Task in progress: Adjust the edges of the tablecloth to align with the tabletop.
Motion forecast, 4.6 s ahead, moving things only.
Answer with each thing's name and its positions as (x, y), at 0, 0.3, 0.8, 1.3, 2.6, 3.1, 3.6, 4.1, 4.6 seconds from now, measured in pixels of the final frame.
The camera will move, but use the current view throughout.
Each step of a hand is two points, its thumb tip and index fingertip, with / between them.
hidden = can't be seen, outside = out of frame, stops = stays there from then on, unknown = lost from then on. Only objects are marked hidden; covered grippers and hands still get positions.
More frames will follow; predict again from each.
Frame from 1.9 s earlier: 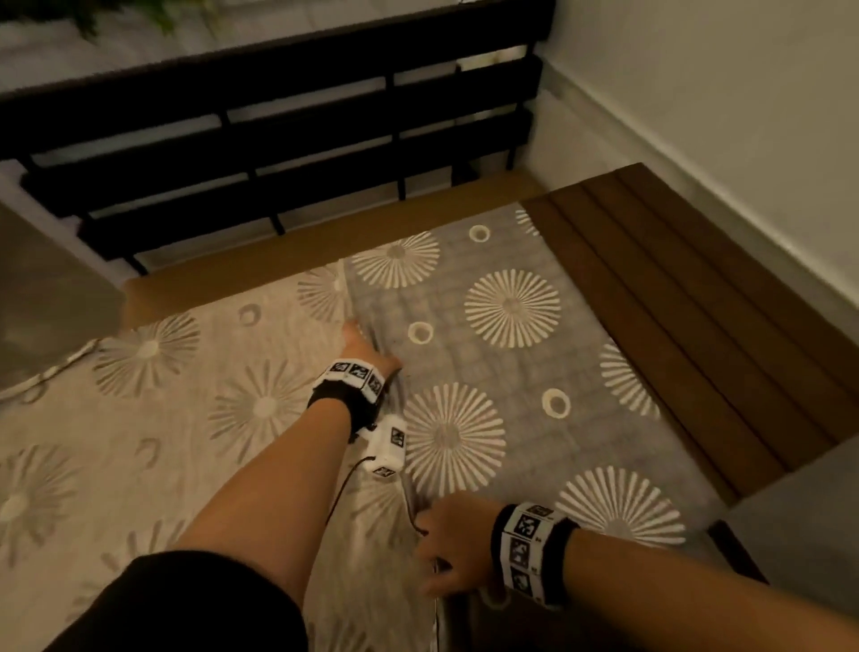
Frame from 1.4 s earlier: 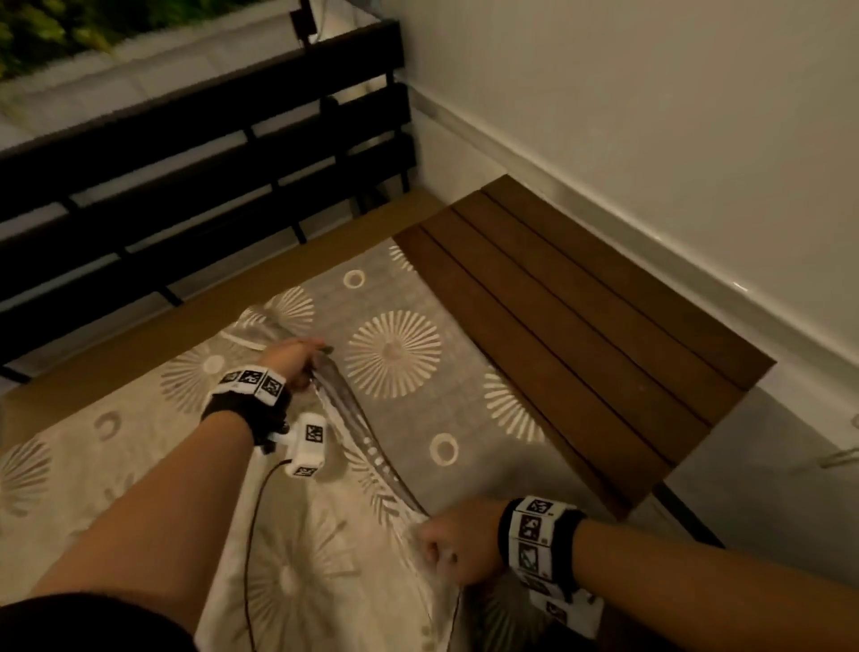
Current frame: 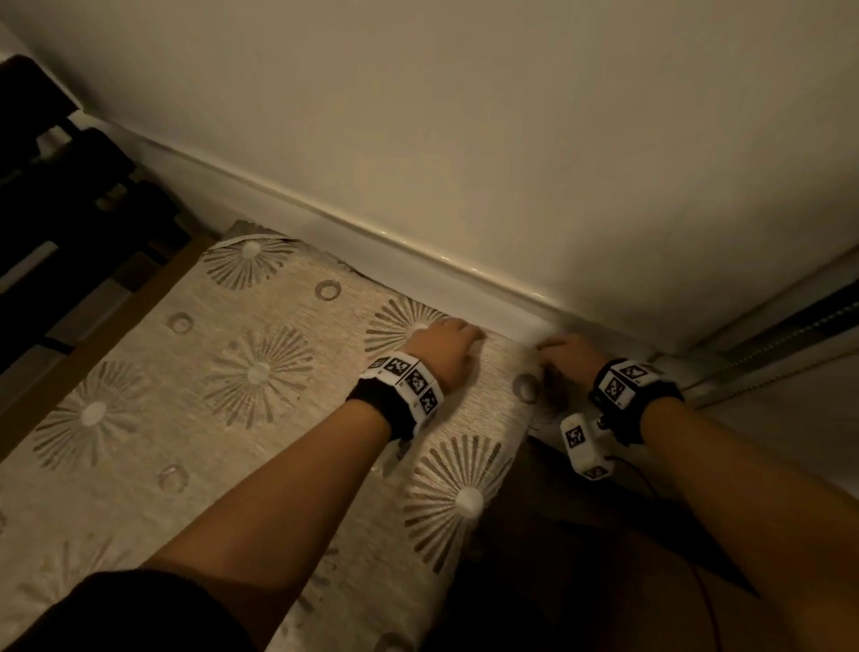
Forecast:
beige sunburst-patterned tablecloth: (221, 430) (266, 399) (270, 395) (261, 400) (278, 359) (264, 350) (277, 367) (247, 390) (220, 497)
left hand: (473, 355)/(481, 331) (542, 353)/(538, 336) (520, 366)/(522, 319) (522, 395)/(508, 335) (245, 249)/(236, 250) (174, 188)/(169, 203) (259, 238)/(236, 222) (258, 240)/(250, 228) (288, 350)/(271, 323)
right hand: (533, 358)/(529, 362) (540, 369)/(528, 344) (591, 399)/(590, 382) (555, 383)/(560, 395) (279, 256)/(291, 253) (249, 199)/(271, 216) (264, 231)/(256, 220) (307, 278)/(303, 254) (483, 348)/(501, 361)

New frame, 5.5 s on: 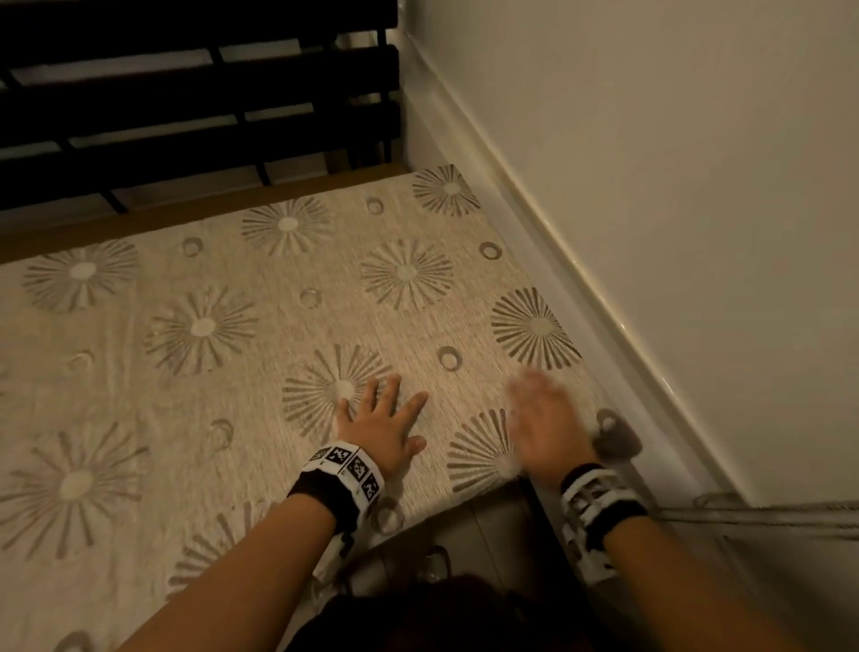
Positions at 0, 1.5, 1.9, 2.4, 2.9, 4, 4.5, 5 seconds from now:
beige sunburst-patterned tablecloth: (235, 376) (322, 293) (234, 310) (166, 393) (78, 438) outside outside outside
left hand: (423, 433)/(423, 390) (304, 209)/(296, 202) (299, 214)/(277, 196) (262, 457)/(242, 423) (67, 610)/(28, 587) outside outside outside
right hand: (513, 414)/(511, 376) (420, 177)/(427, 172) (369, 220)/(366, 210) (276, 459)/(270, 424) (261, 506)/(256, 456) outside outside outside

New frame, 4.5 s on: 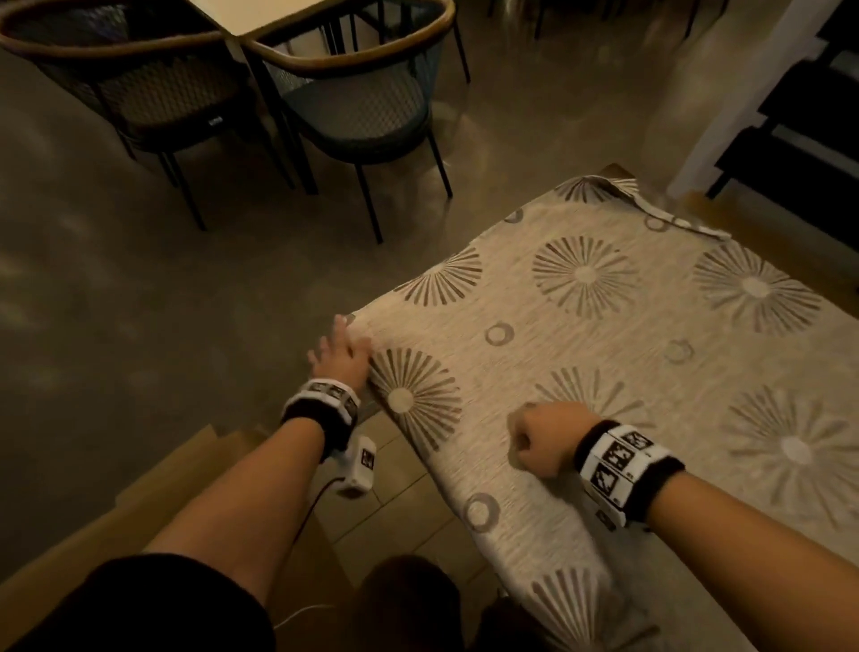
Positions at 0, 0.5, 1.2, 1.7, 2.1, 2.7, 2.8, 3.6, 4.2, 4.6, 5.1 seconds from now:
beige sunburst-patterned tablecloth: (685, 383) (550, 350) (551, 325) (615, 335) (644, 329) (627, 318) (628, 317) (646, 350) (692, 388) (750, 453) (847, 545)
left hand: (364, 335)/(340, 320) (345, 318)/(333, 339) (358, 307)/(371, 309) (539, 207)/(542, 205) (595, 181)/(598, 177) (578, 172)/(567, 172) (582, 186)/(581, 177) (552, 225)/(562, 195) (581, 216)/(584, 205) (770, 343)/(773, 302) (844, 379)/outside
right hand: (513, 455)/(522, 448) (391, 295)/(403, 296) (399, 282)/(416, 294) (654, 207)/(654, 206) (675, 200)/(668, 196) (613, 166)/(615, 161) (602, 186)/(601, 171) (591, 222)/(602, 201) outside outside outside

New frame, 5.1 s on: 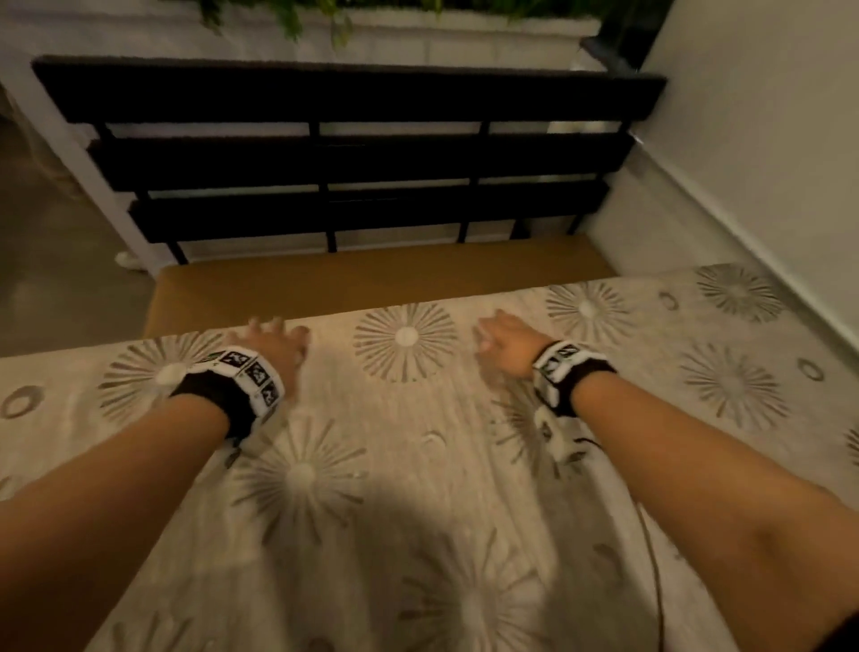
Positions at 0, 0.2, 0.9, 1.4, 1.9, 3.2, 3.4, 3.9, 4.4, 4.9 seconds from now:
beige sunburst-patterned tablecloth: (416, 470) (455, 450) (620, 394) (625, 394) (622, 457) (549, 552) (560, 554) (610, 513) (555, 546) (495, 587)
left hand: (308, 378)/(305, 332) (434, 326)/(418, 302) (636, 297)/(616, 271) (626, 311)/(602, 289) (639, 424)/(582, 395) outside outside/(633, 650) outside/(740, 641) outside outside
right hand: (477, 352)/(475, 325) (452, 343)/(447, 317) (645, 297)/(628, 282) (772, 279)/(781, 272) (712, 446)/(676, 407) outside/(723, 637) outside/(825, 599) outside outside outside/(679, 636)

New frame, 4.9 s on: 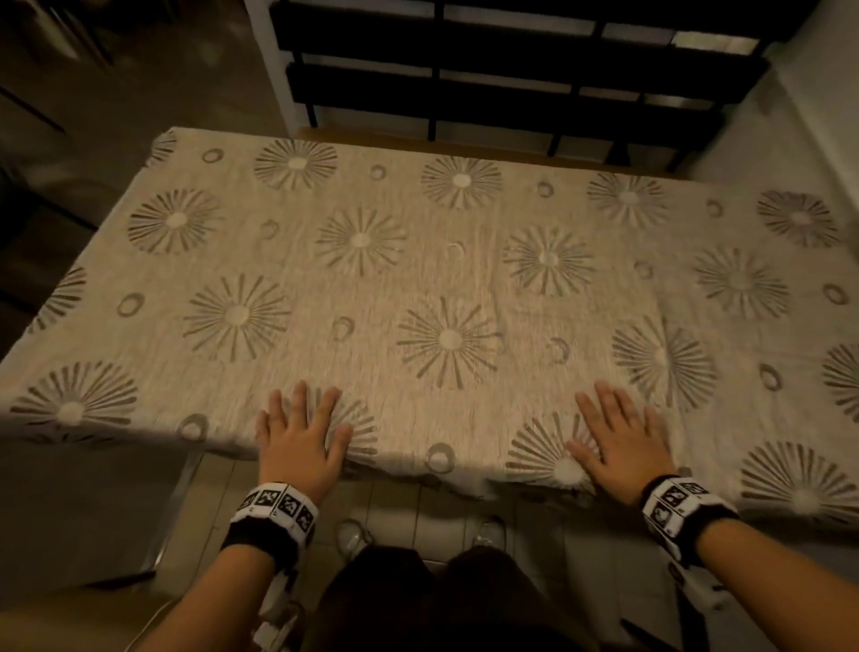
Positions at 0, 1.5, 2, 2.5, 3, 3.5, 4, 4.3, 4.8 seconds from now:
beige sunburst-patterned tablecloth: (456, 296) (577, 317) (487, 294) (420, 280) (273, 264) (289, 256) (295, 258) (313, 258) (283, 265)
left hand: (348, 425)/(332, 388) (668, 432)/(647, 392) (430, 435)/(416, 409) (314, 397)/(307, 366) (58, 375)/(36, 358) outside/(13, 400) (11, 338)/(16, 332) (66, 243)/(68, 246) (119, 206)/(122, 230)
right hand: (571, 437)/(580, 391) (689, 392)/(677, 361) (513, 445)/(500, 389) (312, 377)/(303, 347) (143, 404)/(131, 382) (140, 409)/(121, 381) (141, 391)/(129, 377) (175, 285)/(181, 281) (163, 208)/(163, 191)

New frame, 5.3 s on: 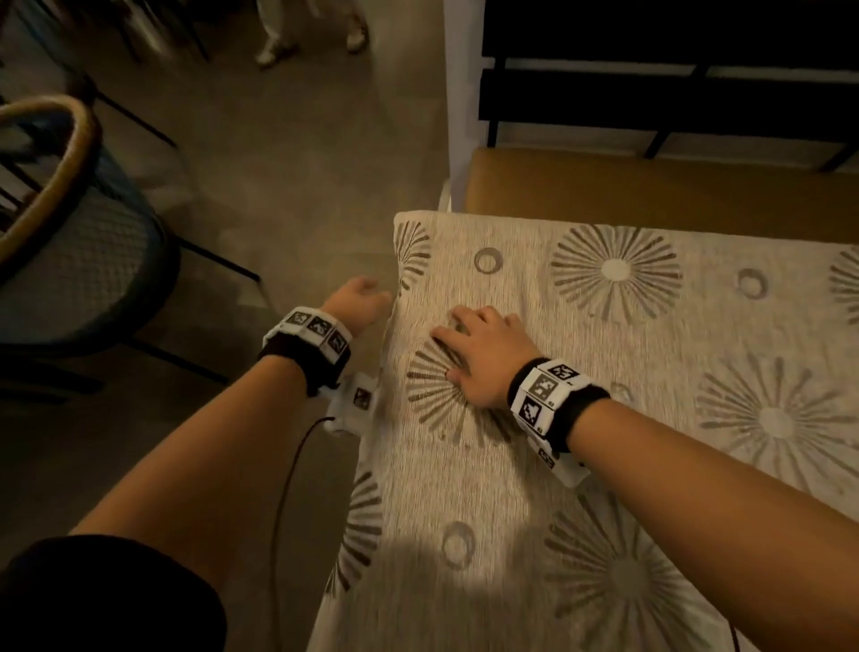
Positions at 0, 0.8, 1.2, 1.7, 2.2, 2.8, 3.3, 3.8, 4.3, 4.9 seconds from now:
beige sunburst-patterned tablecloth: (631, 430) (715, 445) (809, 477) outside outside outside outside outside outside outside
left hand: (390, 298)/(376, 288) (434, 261)/(427, 229) (501, 249)/(493, 214) (853, 304)/(819, 266) outside outside outside outside outside outside
right hand: (447, 371)/(432, 324) (519, 334)/(510, 306) (729, 390)/(703, 365) outside outside outside outside outside outside outside

